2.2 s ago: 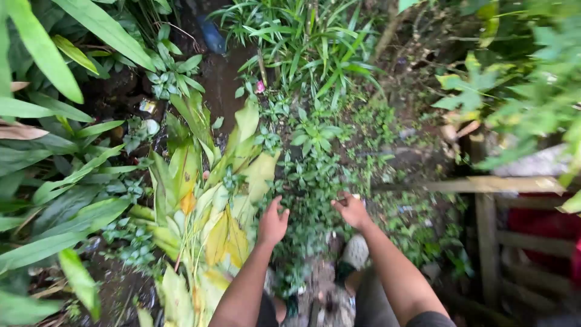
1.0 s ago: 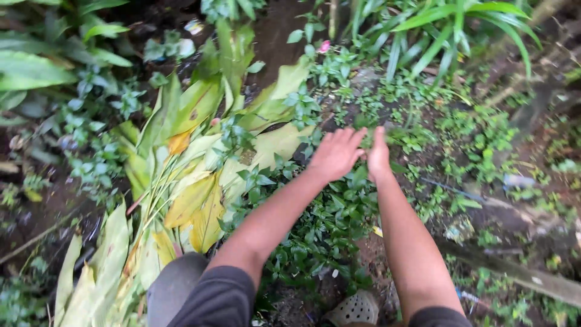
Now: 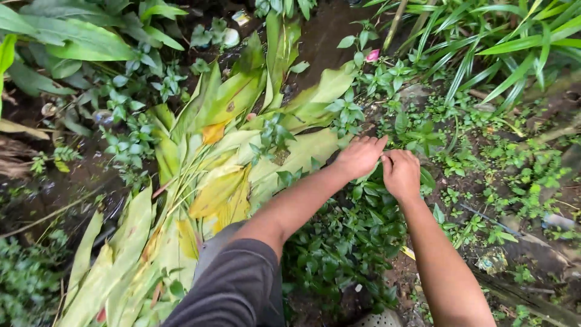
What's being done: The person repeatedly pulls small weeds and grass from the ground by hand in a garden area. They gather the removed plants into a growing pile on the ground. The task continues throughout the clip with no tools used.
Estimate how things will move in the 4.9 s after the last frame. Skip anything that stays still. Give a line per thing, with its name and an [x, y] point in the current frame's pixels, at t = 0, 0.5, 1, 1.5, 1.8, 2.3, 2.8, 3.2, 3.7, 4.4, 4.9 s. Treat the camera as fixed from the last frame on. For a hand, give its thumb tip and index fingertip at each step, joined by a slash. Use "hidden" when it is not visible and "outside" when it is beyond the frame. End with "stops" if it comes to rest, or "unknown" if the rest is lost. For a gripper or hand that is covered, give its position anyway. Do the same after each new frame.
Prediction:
broad-leaved weed sprig: [418, 139] [415, 137] [418, 140] [378, 120] [363, 104] [378, 95] [418, 95] [404, 107] [411, 101] [401, 100] [389, 121]
left hand: [380, 152]/[384, 139] [359, 143]/[352, 149] [245, 106]/[244, 109] [258, 96]/[260, 98] [336, 130]/[337, 123] [358, 126]/[366, 108] [372, 114]/[369, 118] [376, 126]/[366, 134] [340, 126]/[338, 116] [381, 124]/[384, 122] [375, 127]/[373, 130]
right hand: [383, 157]/[383, 157] [394, 150]/[398, 153] [423, 142]/[423, 144] [388, 127]/[386, 126] [359, 120]/[357, 123] [365, 129]/[364, 109] [384, 113]/[379, 111] [378, 131]/[376, 132] [393, 120]/[389, 122] [394, 125]/[395, 113] [384, 135]/[390, 139]

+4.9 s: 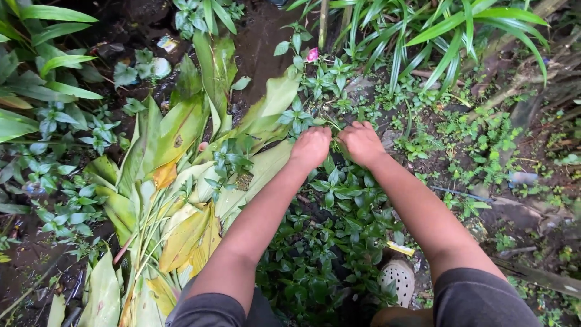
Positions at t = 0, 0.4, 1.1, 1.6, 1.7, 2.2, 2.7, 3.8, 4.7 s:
broad-leaved weed sprig: [334, 134] [331, 139] [328, 131] [338, 131] [337, 131] [354, 119] [354, 124] [344, 128] [340, 120]
left hand: [326, 137]/[324, 140] [322, 142]/[318, 148] [316, 142]/[317, 152] [329, 147]/[326, 150] [329, 149]/[328, 153] [300, 143]/[301, 144] [339, 149]/[339, 125] [334, 146]/[327, 152] [328, 144]/[322, 151]
right hand: [338, 141]/[344, 144] [335, 139]/[331, 141] [338, 123]/[335, 134] [336, 132]/[338, 138] [335, 137]/[339, 141] [354, 125]/[357, 130] [340, 134]/[340, 143] [337, 148]/[342, 149] [333, 139]/[333, 139]

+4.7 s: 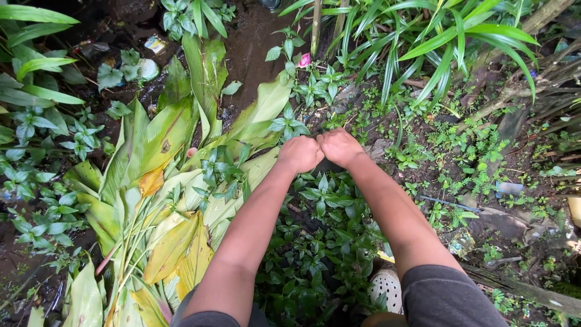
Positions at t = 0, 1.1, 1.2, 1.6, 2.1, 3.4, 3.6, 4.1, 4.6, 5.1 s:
small dark-leaved weed clump: [288, 124] [288, 124] [288, 124] [288, 124] [290, 121] [284, 129] [238, 160] [238, 160] [238, 160] hidden
left hand: [319, 152]/[313, 159] [269, 152]/[266, 147] [276, 152]/[271, 144] [328, 147]/[341, 128] [322, 134]/[316, 137] [259, 141]/[254, 128] [312, 143]/[317, 132] [292, 140]/[289, 140] [279, 146]/[279, 152] [229, 132]/[234, 134]
right hand: [324, 146]/[325, 146] [332, 131]/[331, 129] [333, 141]/[329, 117] [354, 148]/[360, 140] [335, 166]/[332, 147] [332, 168]/[330, 148] [330, 169]/[329, 149] [330, 172]/[330, 148] [332, 172]/[331, 150] [337, 162]/[341, 157]

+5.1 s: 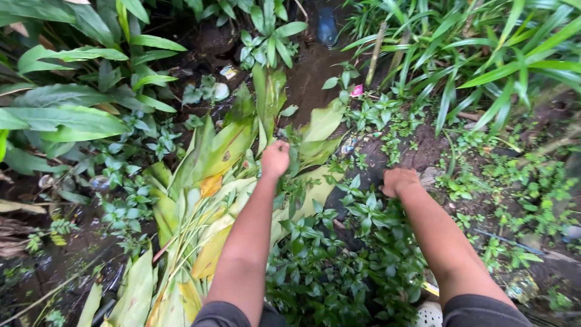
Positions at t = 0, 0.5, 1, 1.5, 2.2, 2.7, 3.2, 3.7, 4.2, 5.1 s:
long-stemmed weed with roots: hidden hidden [280, 76] [245, 89] [354, 158] [393, 111] [384, 105] [376, 101] [373, 130] [374, 136]
left hand: [286, 145]/[289, 147] [285, 177]/[282, 180] [278, 92]/[285, 93] [256, 90]/[263, 88] [350, 166]/[352, 164] [384, 125]/[390, 122] [397, 125]/[397, 120] [344, 108]/[351, 109] [364, 117]/[374, 97] [354, 150]/[362, 150]
right hand: [383, 185]/[387, 181] [394, 201]/[401, 196] [406, 191]/[407, 195] [381, 184]/[384, 190] [390, 190]/[405, 188] [399, 126]/[395, 126] [394, 132]/[393, 122] [391, 108]/[388, 106] [384, 126]/[381, 126] [409, 214]/[411, 204]

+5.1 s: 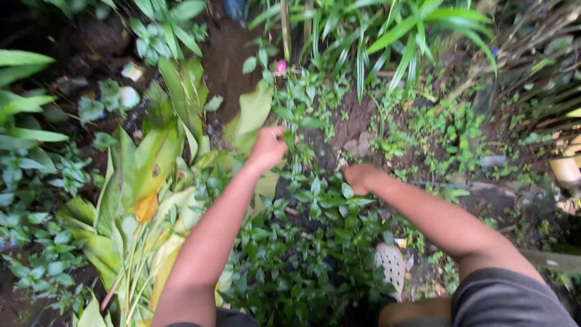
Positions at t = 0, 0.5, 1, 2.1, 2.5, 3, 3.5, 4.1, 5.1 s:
long-stemmed weed with roots: [298, 127] [288, 115] [268, 104] [228, 73] [195, 57] [72, 49] [83, 42] [198, 30] [221, 72]
left hand: [282, 147]/[290, 145] [292, 135]/[290, 141] [276, 119]/[274, 126] [224, 77]/[221, 71] [195, 58]/[191, 51] [54, 65]/[46, 59] [83, 52]/[76, 46] [183, 46]/[185, 44] [210, 69]/[206, 64]
right hand: [352, 193]/[352, 181] [349, 172]/[350, 175] [333, 159]/[338, 160] [349, 184]/[347, 179] [354, 177]/[356, 181] [339, 179]/[341, 180] [345, 169]/[347, 172] [343, 183]/[343, 178] [342, 188]/[344, 186]

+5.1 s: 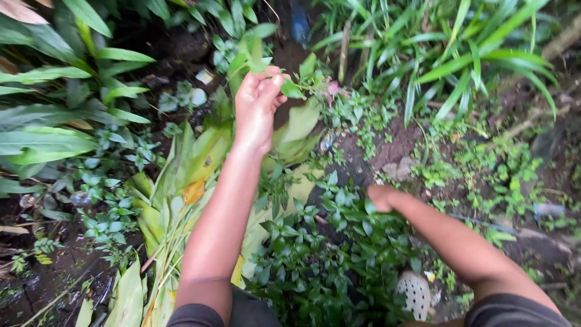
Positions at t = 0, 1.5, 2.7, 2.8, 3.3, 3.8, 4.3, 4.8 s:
long-stemmed weed with roots: [286, 80] [251, 109] [235, 93] [247, 93] [256, 86] [244, 87] [228, 89] [251, 87]
weed sprig with pointed leaves: hidden [337, 173] [335, 80] [334, 77] [313, 62] [310, 47] [304, 47] [296, 57]
left hand: [278, 76]/[275, 72] [255, 116]/[256, 109] [235, 92]/[232, 89] [245, 90]/[244, 87] [250, 94]/[252, 89] [248, 95]/[250, 90] [230, 96]/[227, 88] [251, 96]/[243, 84]
right hand: [374, 207]/[377, 206] [342, 180]/[339, 185] [327, 67]/[336, 57] [321, 67]/[337, 66] [311, 77]/[317, 88] [310, 66]/[321, 78] [303, 68]/[306, 75] [304, 77]/[302, 74]

